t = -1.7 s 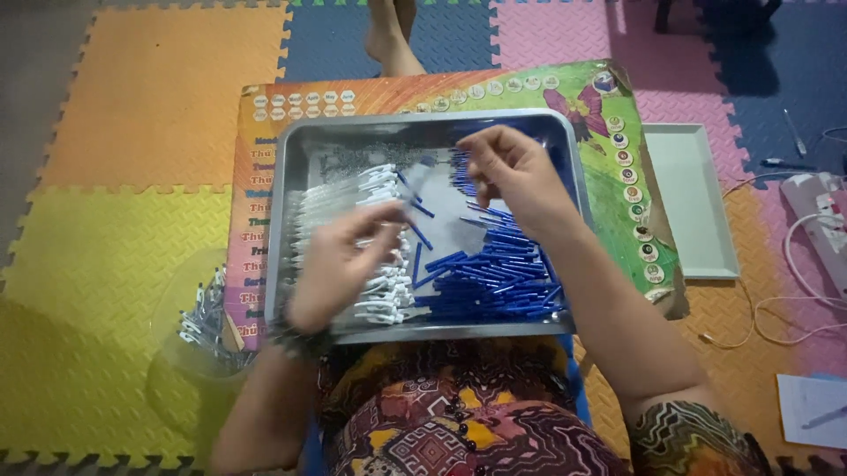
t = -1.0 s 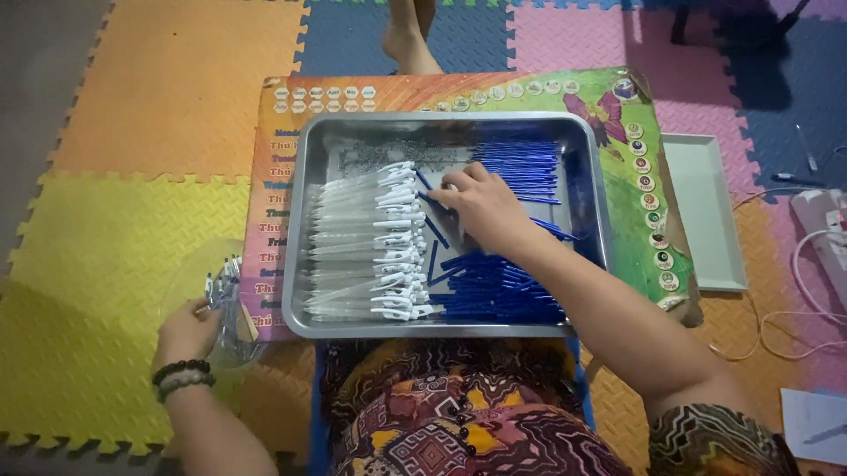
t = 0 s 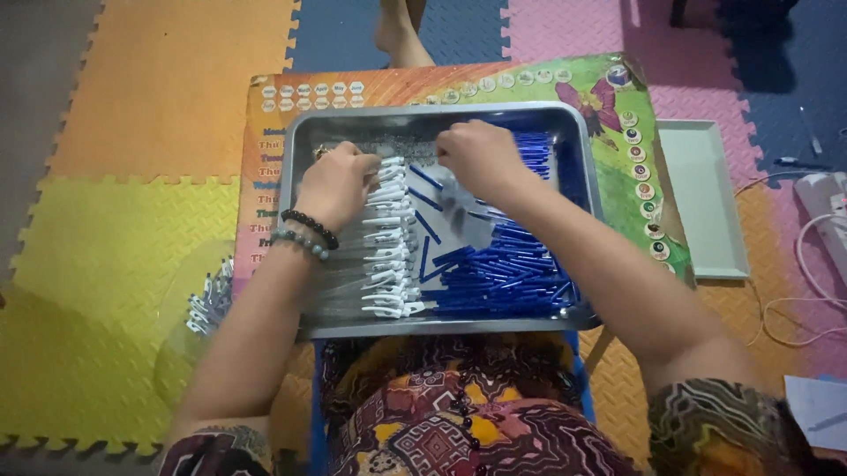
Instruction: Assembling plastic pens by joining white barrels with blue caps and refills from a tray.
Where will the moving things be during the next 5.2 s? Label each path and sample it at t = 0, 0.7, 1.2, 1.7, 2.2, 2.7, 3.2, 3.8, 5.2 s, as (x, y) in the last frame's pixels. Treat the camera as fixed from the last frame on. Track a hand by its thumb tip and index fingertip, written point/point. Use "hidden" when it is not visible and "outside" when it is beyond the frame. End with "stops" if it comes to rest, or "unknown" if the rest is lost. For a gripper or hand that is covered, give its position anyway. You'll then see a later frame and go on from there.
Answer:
clear pen barrel with white clip: hidden (365, 171) (455, 198) (453, 206) (447, 207) (432, 206) (435, 209) (451, 220) (416, 184)
thin blue ink refill: hidden hidden hidden hidden hidden hidden (481, 145) (504, 116) hidden
blue pen cap tube: (425, 200) (425, 200) hidden hidden hidden hidden hidden hidden (426, 175)
left hand: (368, 184)/(370, 176) (363, 185)/(367, 178) (457, 193)/(457, 167) (455, 209)/(455, 178) (447, 202)/(448, 176) (428, 188)/(425, 156) (431, 194)/(432, 162) (449, 210)/(457, 179) (406, 171)/(406, 134)
right hand: (444, 160)/(446, 155) (456, 159)/(446, 139) (479, 126)/(483, 106) (467, 165)/(468, 151) (484, 156)/(479, 149) (508, 199)/(508, 197) (495, 161)/(478, 146) (495, 129)/(505, 97) (433, 198)/(436, 186)

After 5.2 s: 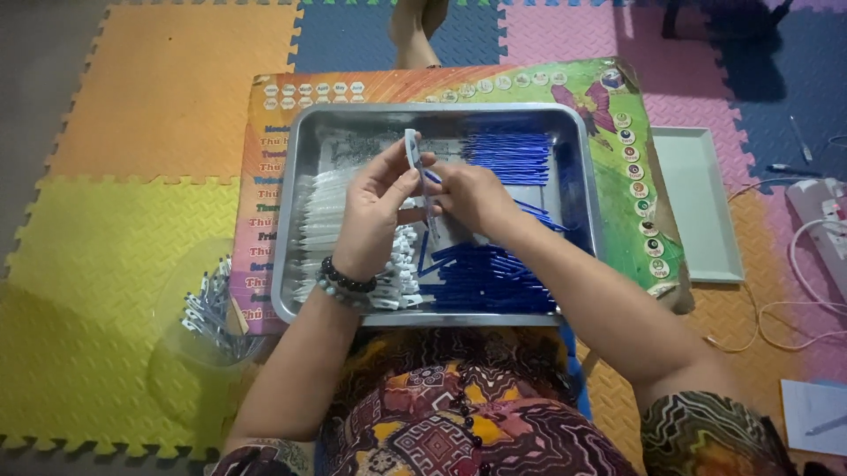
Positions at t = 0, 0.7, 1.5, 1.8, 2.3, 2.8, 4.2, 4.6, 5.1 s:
clear pen barrel with white clip: (422, 184) (450, 211) (453, 210) (453, 211) (452, 213) (453, 226) (207, 294) hidden hidden
blue pen cap tube: (431, 176) (484, 125) (472, 150) (468, 158) (464, 168) hidden hidden hidden hidden
left hand: (413, 171)/(413, 134) (453, 205)/(459, 167) (453, 202)/(459, 180) (451, 200)/(457, 179) (452, 202)/(460, 183) (453, 205)/(465, 188) (204, 298)/(197, 286) (234, 199)/(231, 175) (355, 219)/(380, 206)
right hand: (437, 200)/(440, 188) (485, 133)/(494, 93) (478, 142)/(476, 125) (475, 146)/(467, 140) (465, 163)/(463, 165) (472, 163)/(468, 164) (437, 163)/(439, 159) (441, 164)/(445, 158) (457, 147)/(443, 135)

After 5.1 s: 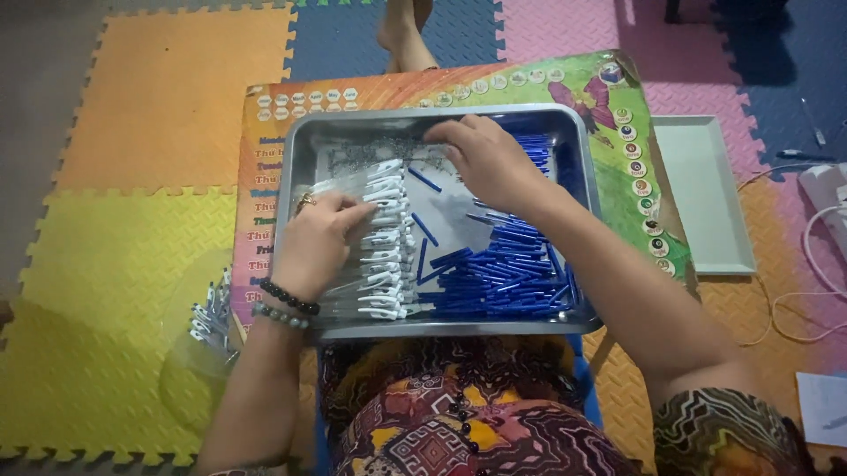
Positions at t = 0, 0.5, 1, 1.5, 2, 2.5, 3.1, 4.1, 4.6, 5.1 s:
clear pen barrel with white clip: (360, 209) (426, 187) (441, 195) (445, 205) (434, 206) (431, 207) (438, 213) (408, 189) (403, 188) (429, 210)
thin blue ink refill: hidden hidden hidden hidden hidden (510, 205) (532, 127) hidden hidden hidden
blue pen cap tube: (425, 178) (425, 178) (425, 178) (425, 178) (425, 178) (425, 178) (425, 178) (425, 178) (444, 150) (464, 119)
left hand: (349, 226)/(374, 212) (418, 203)/(427, 181) (440, 205)/(442, 184) (441, 212)/(446, 190) (430, 204)/(431, 174) (428, 205)/(432, 173) (432, 212)/(435, 175) (406, 200)/(395, 152) (399, 194)/(391, 153) (425, 209)/(420, 171)
right hand: (448, 150)/(433, 139) (458, 137)/(459, 122) (461, 147)/(466, 136) (465, 166)/(463, 159) (521, 208)/(525, 208) (521, 211)/(508, 197) (527, 132)/(535, 111) (448, 123)/(436, 107) (424, 175)/(420, 167) (465, 137)/(462, 63)

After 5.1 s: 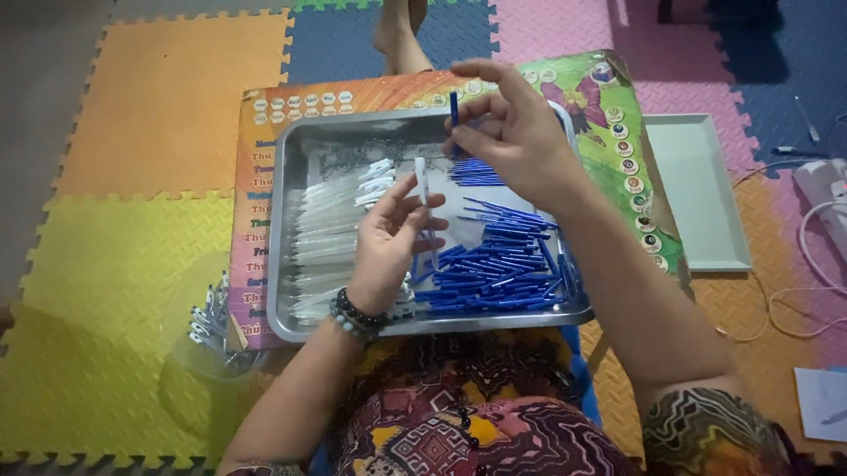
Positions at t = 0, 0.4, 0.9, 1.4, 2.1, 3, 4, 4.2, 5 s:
clear pen barrel with white clip: (426, 210) (442, 216) (441, 211) (439, 208) (438, 210) (435, 212) (221, 301) (209, 294) hidden
blue pen cap tube: (454, 119) (449, 135) (458, 144) (454, 153) hidden hidden hidden hidden hidden
left hand: (421, 209)/(416, 172) (438, 221)/(438, 178) (435, 215)/(442, 179) (432, 213)/(439, 182) (433, 211)/(441, 186) (434, 213)/(442, 187) (216, 318)/(217, 308) (208, 309)/(204, 298) (351, 262)/(360, 250)
right hand: (458, 137)/(454, 64) (449, 141)/(453, 102) (464, 126)/(463, 115) (460, 141)/(458, 133) (456, 155)/(452, 158) (454, 154)/(453, 157) (433, 181)/(435, 182) (441, 179)/(445, 176) (452, 164)/(451, 149)

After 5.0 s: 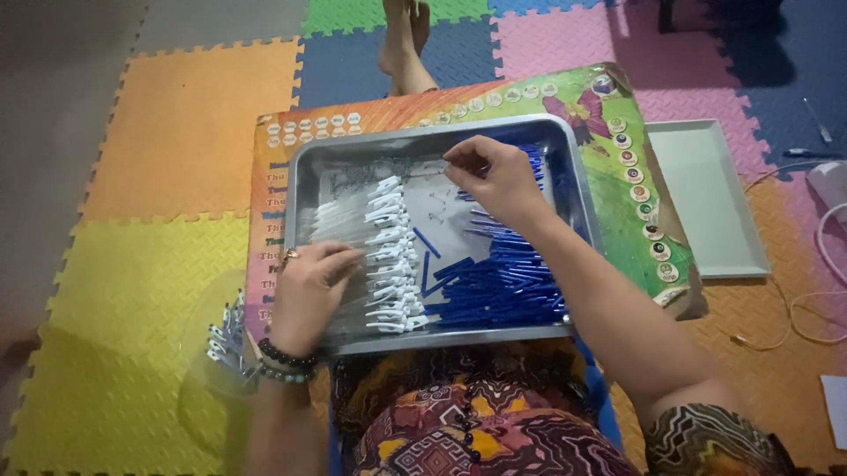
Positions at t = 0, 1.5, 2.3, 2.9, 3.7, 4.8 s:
clear pen barrel with white clip: (364, 253) (442, 211) (432, 212) (433, 215) (436, 215) (410, 201)
thin blue ink refill: hidden hidden hidden (482, 120) (449, 173) hidden
blue pen cap tube: (426, 242) hidden hidden hidden hidden (441, 181)
left hand: (354, 271)/(363, 259) (442, 223)/(442, 194) (436, 215)/(426, 187) (438, 219)/(428, 189) (443, 224)/(436, 189) (410, 199)/(400, 170)
right hand: (449, 174)/(448, 160) (454, 172)/(452, 172) (502, 184)/(499, 180) (473, 144)/(471, 141) (457, 147)/(444, 131) (445, 197)/(433, 162)

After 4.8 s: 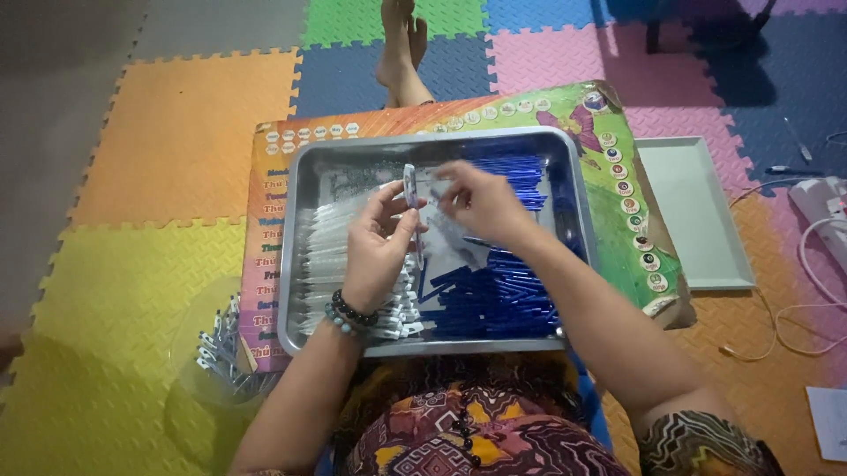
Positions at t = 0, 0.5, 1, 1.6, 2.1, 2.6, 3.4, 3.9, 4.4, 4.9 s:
clear pen barrel with white clip: (414, 212) (434, 228) (438, 226) (438, 226) (436, 224) (436, 225) (439, 228) (442, 228) (442, 225) (198, 266)
blue pen cap tube: (446, 193) (461, 165) (459, 169) (458, 179) (453, 179) hidden hidden hidden hidden hidden
left hand: (414, 210)/(405, 182) (439, 233)/(437, 200) (438, 234)/(437, 205) (438, 231)/(440, 202) (437, 228)/(436, 198) (438, 228)/(436, 200) (444, 232)/(443, 203) (447, 234)/(445, 206) (443, 233)/(440, 204) (202, 283)/(194, 257)
right hand: (448, 209)/(436, 175) (465, 156)/(471, 141) (463, 162)/(463, 148) (463, 166)/(464, 156) (458, 171)/(452, 171) (453, 179)/(453, 185) (453, 176)/(462, 183) (455, 179)/(466, 188) (457, 174)/(465, 184) (453, 191)/(454, 186)

